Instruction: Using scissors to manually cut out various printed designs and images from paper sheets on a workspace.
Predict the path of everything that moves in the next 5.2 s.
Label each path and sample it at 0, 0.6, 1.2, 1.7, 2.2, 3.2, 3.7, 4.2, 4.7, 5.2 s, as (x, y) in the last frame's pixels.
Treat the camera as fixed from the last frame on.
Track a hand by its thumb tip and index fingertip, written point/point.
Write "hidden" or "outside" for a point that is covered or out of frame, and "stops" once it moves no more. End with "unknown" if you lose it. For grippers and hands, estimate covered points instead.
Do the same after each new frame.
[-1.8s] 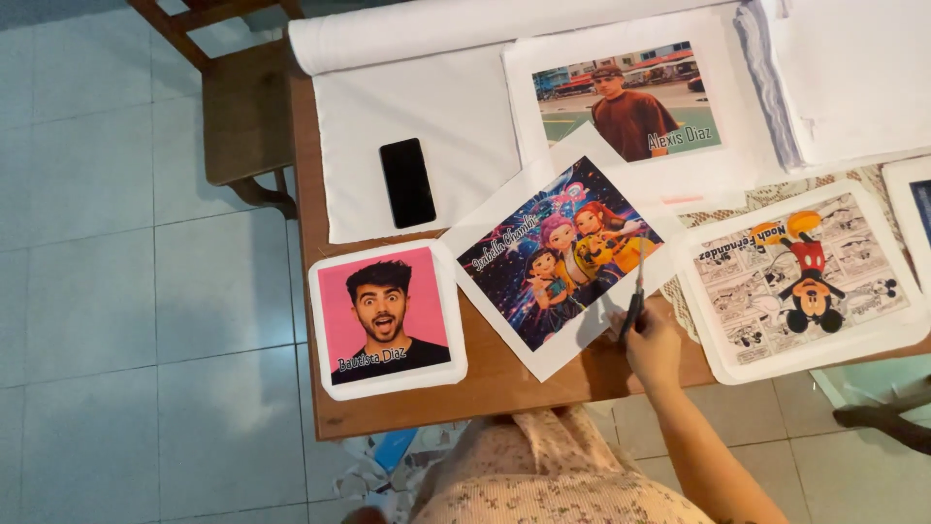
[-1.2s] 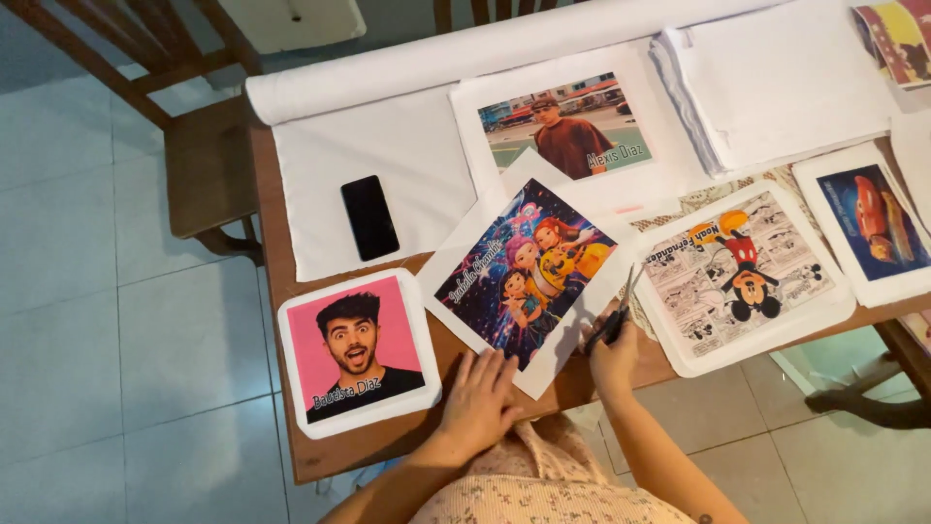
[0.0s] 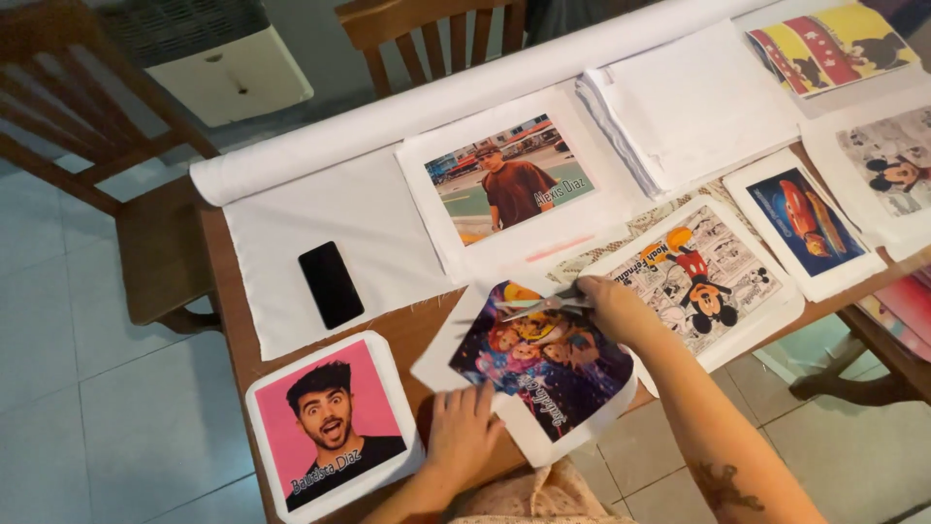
black-handled scissors: (553, 303) (604, 329) (601, 328) (626, 310) (640, 297) (596, 314) (605, 428) (602, 501) outside outside
sheet printed with three cartoon girls: (538, 360) (519, 364) (518, 362) (518, 362) (518, 362) (518, 362) (531, 356) (539, 362) (543, 370) (536, 364)
left hand: (505, 421)/(490, 382) (485, 422)/(478, 387) (380, 307)/(344, 290) (350, 271)/(304, 266) (348, 272)/(301, 265) (518, 420)/(506, 374) (453, 451)/(435, 436) (469, 447)/(460, 440) (484, 469)/(481, 477) (485, 475)/(482, 480)
right hand: (591, 308)/(582, 299) (622, 359)/(629, 347) (619, 361)/(626, 353) (643, 337)/(653, 315) (656, 322)/(668, 300) (626, 340)/(623, 330) (611, 462)/(626, 448) outside outside outside

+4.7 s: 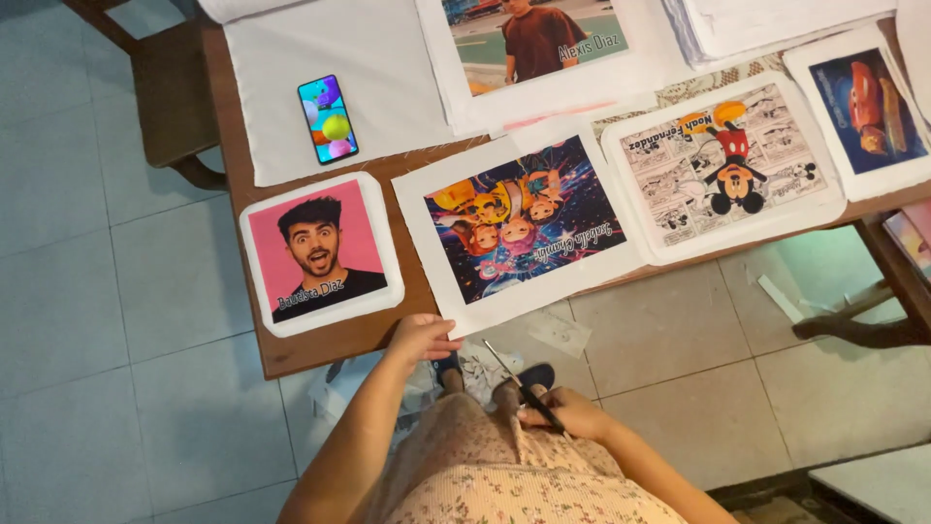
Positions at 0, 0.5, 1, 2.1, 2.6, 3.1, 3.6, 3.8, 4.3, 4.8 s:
black-handled scissors: (521, 387) (478, 373) (471, 374) (468, 367) (462, 358) (458, 349) (458, 346) (455, 340) (450, 332) (442, 323)
left hand: (455, 319)/(453, 328) (456, 326)/(453, 331) (457, 331)/(449, 336) (457, 335)/(450, 340) (458, 340)/(454, 344) (458, 345)/(455, 347) (456, 349)/(458, 350) (456, 353)/(460, 353) (450, 356)/(457, 351) (444, 354)/(448, 354)
right hand: (515, 413)/(545, 428) (465, 394)/(485, 421) (454, 396)/(475, 416) (452, 394)/(474, 412) (446, 383)/(472, 409) (441, 373)/(468, 396) (442, 374)/(465, 394) (437, 367)/(462, 387) (437, 361)/(453, 377) (437, 357)/(444, 371)

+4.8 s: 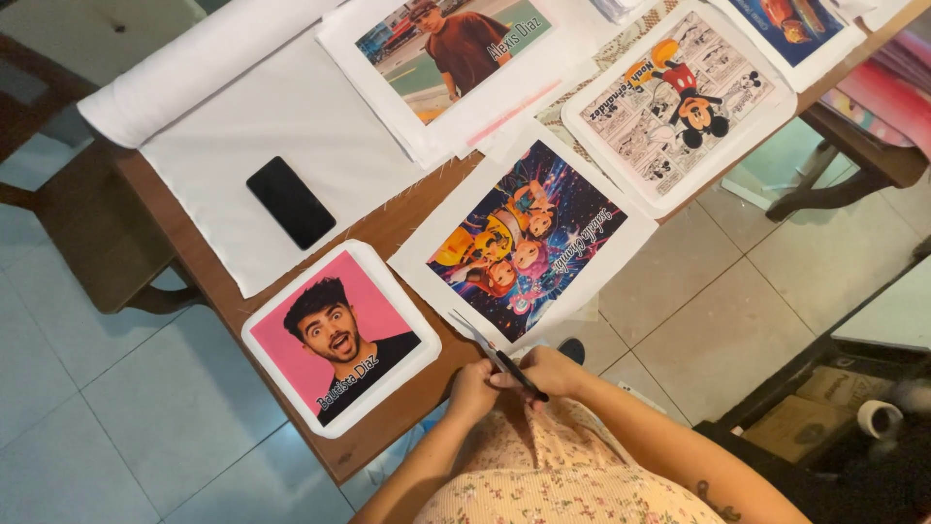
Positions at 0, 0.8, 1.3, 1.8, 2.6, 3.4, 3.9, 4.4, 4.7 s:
black-handled scissors: (495, 354) (487, 347) (478, 342) (472, 335) (453, 322) (435, 311) (429, 305) (420, 298) (413, 292)
white trimmed strip: hidden hidden hidden hidden (505, 374) (497, 365) (493, 362) (487, 356) (487, 354)
left hand: (501, 379)/(504, 377) (498, 388)/(495, 385) (499, 384)/(499, 383) (506, 375)/(508, 379) (510, 382)/(499, 386) (514, 382)/(503, 394) stops
right hand: (506, 388)/(517, 399) (494, 377)/(508, 386) (482, 374)/(496, 383) (465, 360)/(497, 372) (449, 350)/(487, 359) (428, 335)/(466, 352) (419, 327)/(460, 342) (413, 322)/(455, 336) (404, 317)/(451, 333)

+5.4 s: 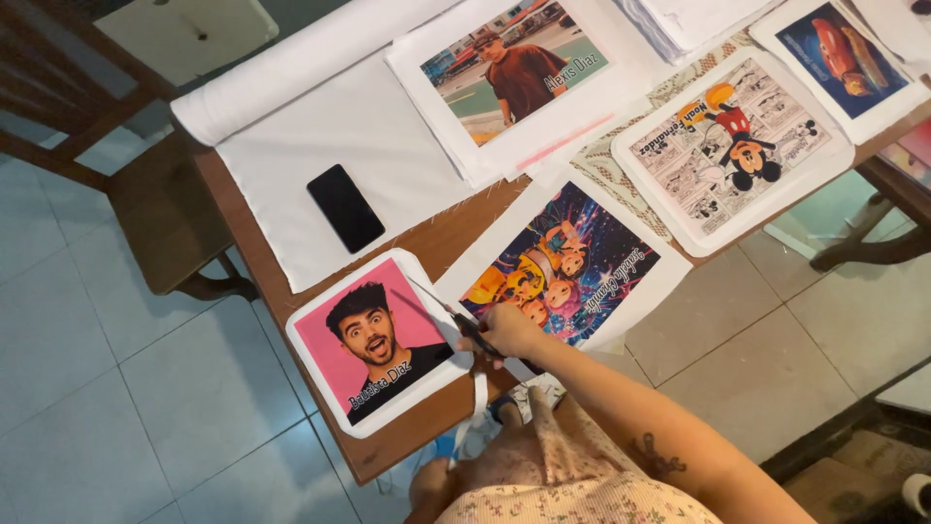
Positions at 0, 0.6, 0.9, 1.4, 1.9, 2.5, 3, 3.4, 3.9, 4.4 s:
black-handled scissors: (452, 317) (708, 294) (701, 285) (656, 192) (623, 196) (639, 383) (594, 382) stops
sheet printed with three cartoon girls: (560, 271) (560, 271) (566, 289) (567, 270) (540, 234) stops
left hand: (461, 471)/(455, 481) (498, 341)/(498, 337) (514, 239)/(493, 218) (500, 260)/(490, 262) (481, 259)/(460, 264) (546, 338)/(541, 344) (548, 346)/(548, 351) stops
right hand: (455, 349)/(484, 356) (662, 299)/(681, 313) (654, 294)/(672, 304) (641, 208)/(655, 204) (599, 233)/(617, 216) (647, 408)/(671, 423) (595, 405)/(621, 422) (586, 401)/(613, 412) (586, 409)/(608, 417) (588, 411)/(613, 418)

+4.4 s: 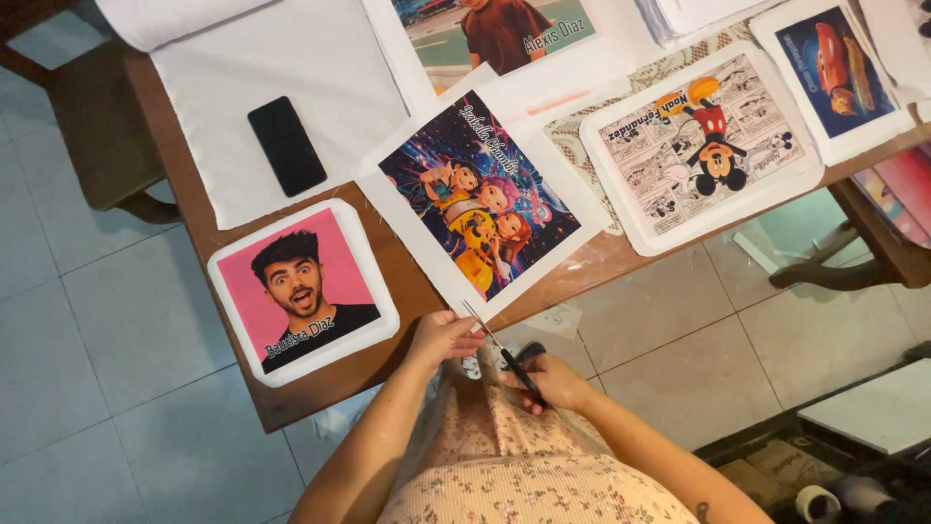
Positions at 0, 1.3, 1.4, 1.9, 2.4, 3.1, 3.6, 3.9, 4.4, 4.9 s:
black-handled scissors: (503, 352) (493, 341) (493, 342) (488, 339) (483, 335) (478, 329) (473, 325) (466, 320) (464, 318) (458, 311)
sheet printed with three cartoon girls: (480, 195) (483, 201) (483, 202) (483, 206) (482, 210) (483, 211) (483, 215) stops
left hand: (476, 318)/(474, 325) (480, 327)/(476, 332) (479, 328)/(476, 333) (481, 333)/(478, 337) (480, 340)/(479, 339) (477, 343)/(480, 338) (479, 342)/(482, 339) (483, 346)/(485, 344) (477, 354)/(479, 352) (478, 354)/(480, 351)
right hand: (495, 384)/(520, 394) (487, 373)/(510, 383) (487, 374)/(511, 384) (486, 371)/(505, 382) (490, 363)/(498, 375) (485, 359)/(492, 369) (484, 355)/(487, 364) (480, 350)/(482, 361) (478, 345)/(480, 357) (471, 340)/(472, 349)

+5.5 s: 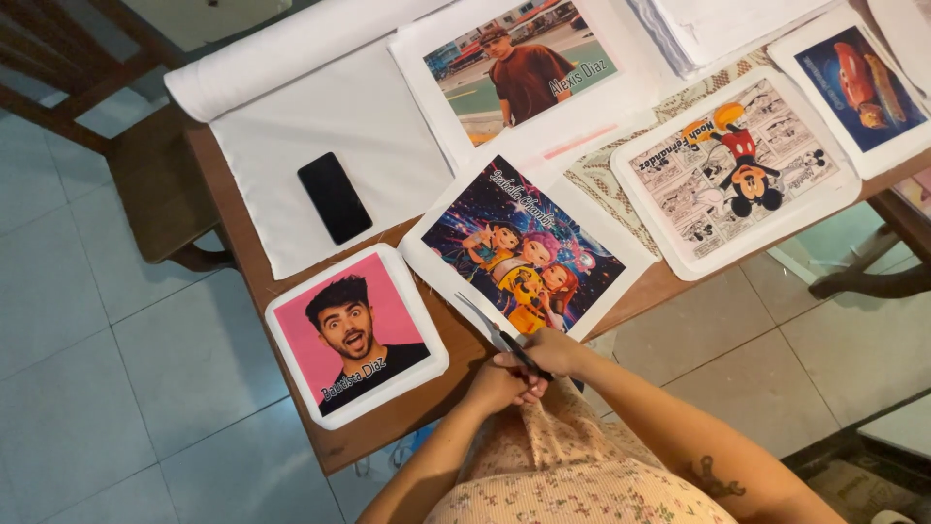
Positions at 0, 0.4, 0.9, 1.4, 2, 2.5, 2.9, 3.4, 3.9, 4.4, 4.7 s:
black-handled scissors: (499, 333) (497, 333) (490, 328) (483, 326) (557, 292) (543, 259) (546, 324) (525, 336) (503, 321) (499, 318) (495, 316)
sheet printed with three cartoon girls: (524, 252) (521, 253) (522, 254) (520, 256) (520, 259) (539, 253) stops
left hand: (530, 380)/(534, 381) (529, 386)/(537, 383) (543, 377)/(534, 381) (538, 384)/(533, 383) (503, 369)/(502, 370) (464, 321)/(453, 299) (471, 313)/(457, 306) (507, 338)/(504, 337) (506, 342)/(503, 340) stops
right hand: (511, 365)/(518, 377) (512, 364)/(521, 373) (496, 359)/(519, 371) (489, 353)/(511, 360) (579, 318)/(583, 306) (575, 279)/(577, 248) (546, 345)/(557, 354) (522, 357)/(544, 378) (500, 344)/(521, 361) (508, 347)/(511, 359) (507, 347)/(510, 359)

